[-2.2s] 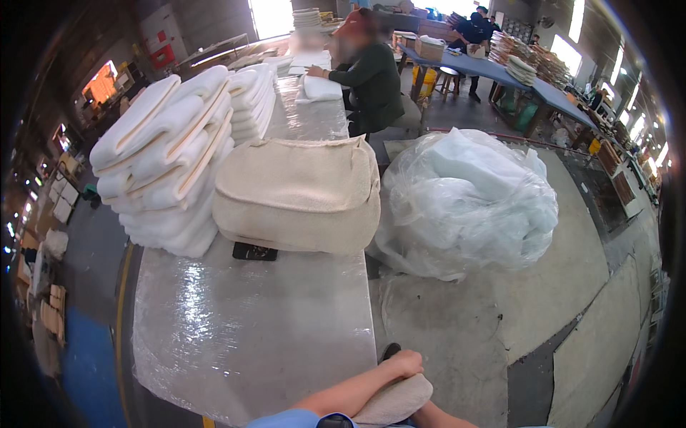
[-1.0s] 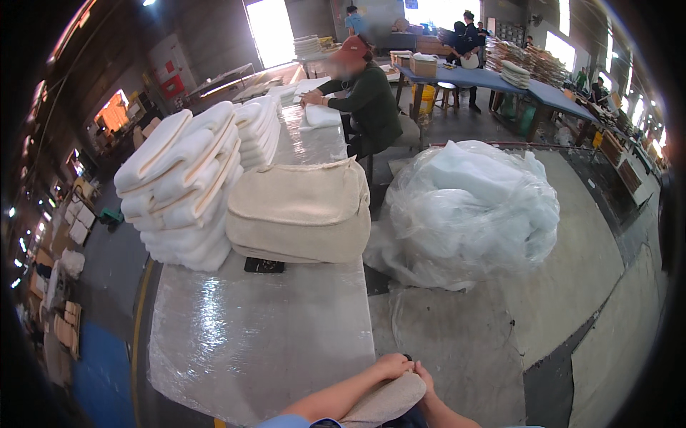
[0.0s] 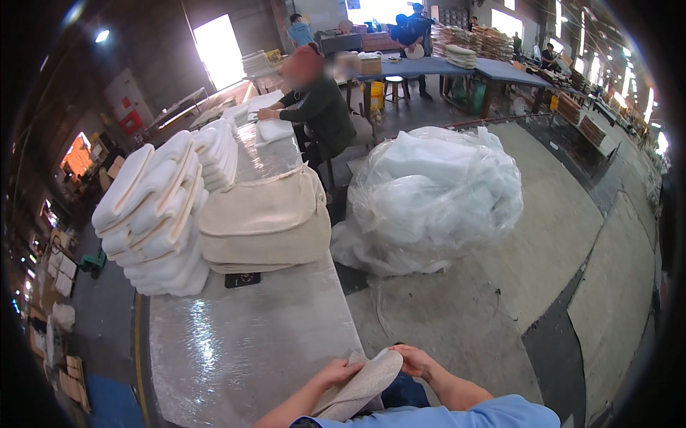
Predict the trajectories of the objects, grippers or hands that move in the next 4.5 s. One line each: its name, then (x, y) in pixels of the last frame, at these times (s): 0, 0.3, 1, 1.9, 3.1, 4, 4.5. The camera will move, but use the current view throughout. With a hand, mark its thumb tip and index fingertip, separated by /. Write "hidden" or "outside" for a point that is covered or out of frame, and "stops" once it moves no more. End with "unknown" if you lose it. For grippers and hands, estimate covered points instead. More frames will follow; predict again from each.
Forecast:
beige fabric-covered cushion: (359, 389) (361, 388) (361, 386) (358, 397) (348, 409) (334, 373) (344, 375)
left hand: (365, 362)/(359, 371) (360, 355)/(357, 362) (362, 347)/(357, 356) (338, 374)/(333, 378) outside (336, 359)/(339, 358) (336, 358)/(326, 358)
right hand: (394, 346)/(385, 348) (387, 343)/(383, 346) (376, 340)/(374, 344) (378, 351)/(379, 353) (339, 376)/(345, 372) (370, 332)/(366, 337) (370, 345)/(373, 345)

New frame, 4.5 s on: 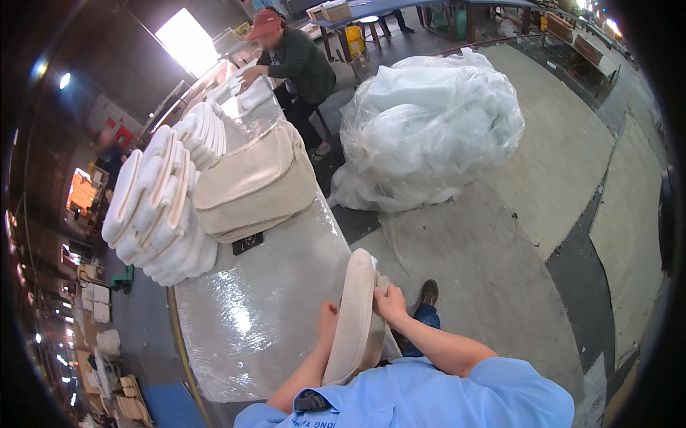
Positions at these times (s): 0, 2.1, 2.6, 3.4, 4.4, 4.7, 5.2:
beige fabric-covered cushion: (356, 321) (384, 335) (386, 335) (396, 333) (408, 319) (413, 318) (429, 314)
left hand: (345, 305)/(336, 306) (366, 283)/(368, 292) (366, 289)/(363, 298) (375, 289)/(374, 293) (398, 271)/(395, 280) (401, 277)/(399, 287) (406, 280)/(404, 290)
right hand: (377, 286)/(381, 286) (376, 283)/(385, 280) (370, 282)/(371, 279) (379, 281)/(383, 277) (401, 268)/(403, 273) (403, 275)/(408, 279) (409, 294)/(412, 298)

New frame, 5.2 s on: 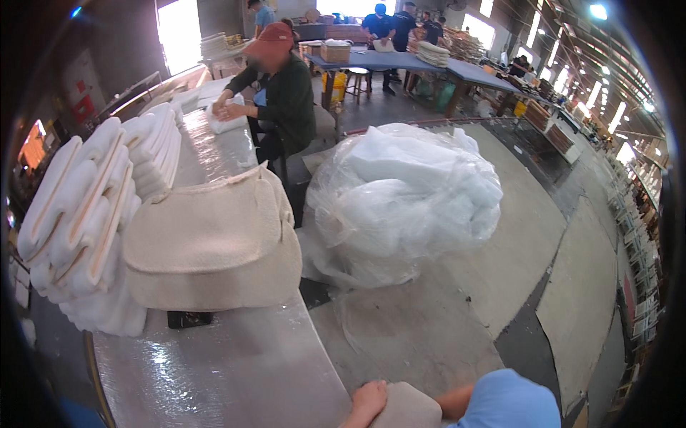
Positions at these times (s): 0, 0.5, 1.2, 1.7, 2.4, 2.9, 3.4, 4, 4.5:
beige fabric-covered cushion: (405, 411) outside outside outside outside outside outside outside outside
left hand: (384, 381)/(377, 389) (377, 393)/(366, 401) (379, 388)/(374, 396) (381, 378)/(375, 367) (368, 382)/(369, 374) outside outside outside outside/(295, 419)
right hand: (379, 390)/(382, 393) (402, 372)/(402, 377) (382, 391)/(384, 397) (415, 362)/(395, 365) (384, 379)/(382, 376) (373, 393)/(378, 391) (373, 387)/(379, 382) (350, 405)/(360, 397) (322, 423)/(313, 412)

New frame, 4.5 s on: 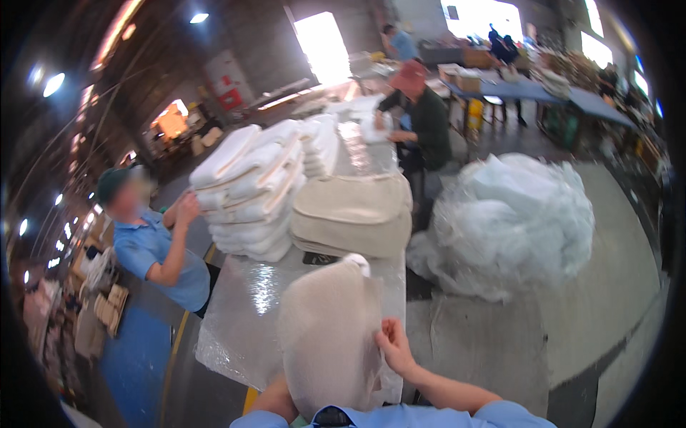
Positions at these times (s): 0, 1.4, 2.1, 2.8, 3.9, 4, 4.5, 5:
beige fabric-covered cushion: (330, 340) (387, 384) (389, 374) (386, 377) (383, 380) (384, 380) (392, 402) (406, 399)
left hand: (349, 332)/(359, 334) (411, 341)/(406, 343) (425, 338)/(422, 339) (437, 364)/(421, 360) (435, 365)/(426, 369) (434, 364)/(426, 368) (431, 359)/(419, 369) (444, 359)/(435, 363)
right hand: (376, 334)/(375, 326) (432, 368)/(418, 364) (429, 363)/(428, 358) (434, 360)/(429, 359) (430, 370)/(417, 368) (433, 368)/(421, 365) (425, 362)/(415, 371) (420, 371)/(414, 379)

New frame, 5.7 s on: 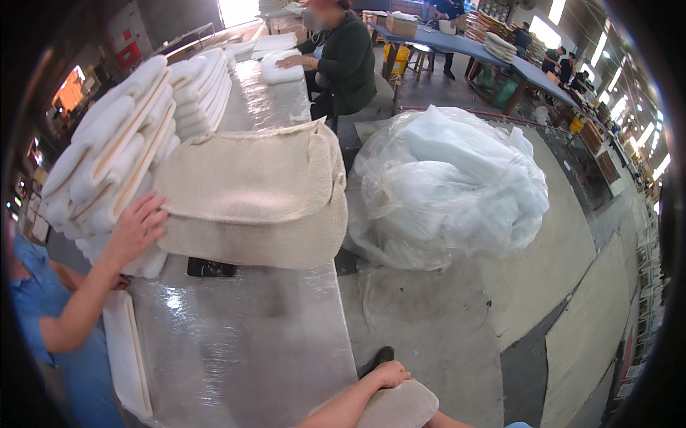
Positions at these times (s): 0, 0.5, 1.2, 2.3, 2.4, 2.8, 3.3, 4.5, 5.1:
beige fabric-covered cushion: (397, 409) (400, 404) (397, 402) (344, 406) (341, 402) (341, 403) (337, 404) (329, 412) (324, 423)
left hand: (411, 375)/(404, 379) (408, 374)/(403, 378) (407, 373)/(400, 380) (313, 397)/(309, 389) (303, 407)/(298, 402) (280, 411)/(278, 408) (273, 417)/(269, 413) outside/(274, 421) outside
right hand: (401, 377)/(394, 385) (419, 367)/(411, 372) (425, 356)/(405, 366) (342, 385)/(345, 377) (342, 382)/(347, 372) (329, 382)/(343, 376) (322, 379)/(331, 368) (340, 380)/(364, 368) (354, 396)/(359, 362)

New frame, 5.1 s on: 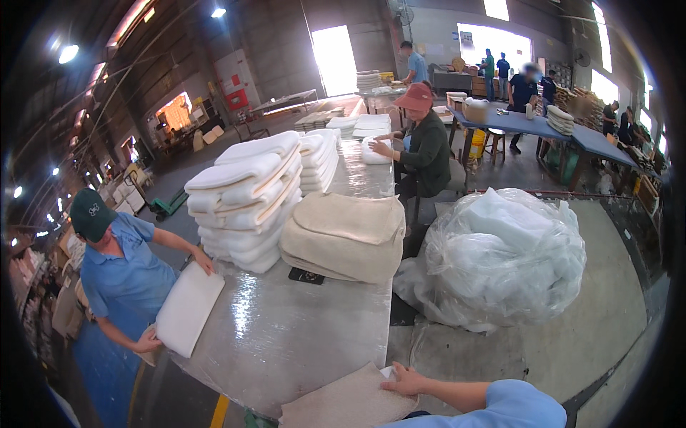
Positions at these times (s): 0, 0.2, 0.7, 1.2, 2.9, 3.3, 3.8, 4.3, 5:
beige fabric-covered cushion: (348, 402) (348, 400) (346, 396) (349, 397) (349, 375) (368, 401) (392, 379) (371, 402) (358, 410)
left hand: outside/(321, 415) outside/(329, 415) (336, 416)/(334, 402) (339, 414)/(334, 397) (334, 392)/(321, 367) (361, 411)/(360, 401) (358, 390)/(356, 376) (357, 385)/(354, 383) (350, 388)/(342, 390)
right hand: (381, 383)/(395, 366) (376, 405)/(369, 385) (364, 402)/(355, 387) unknown

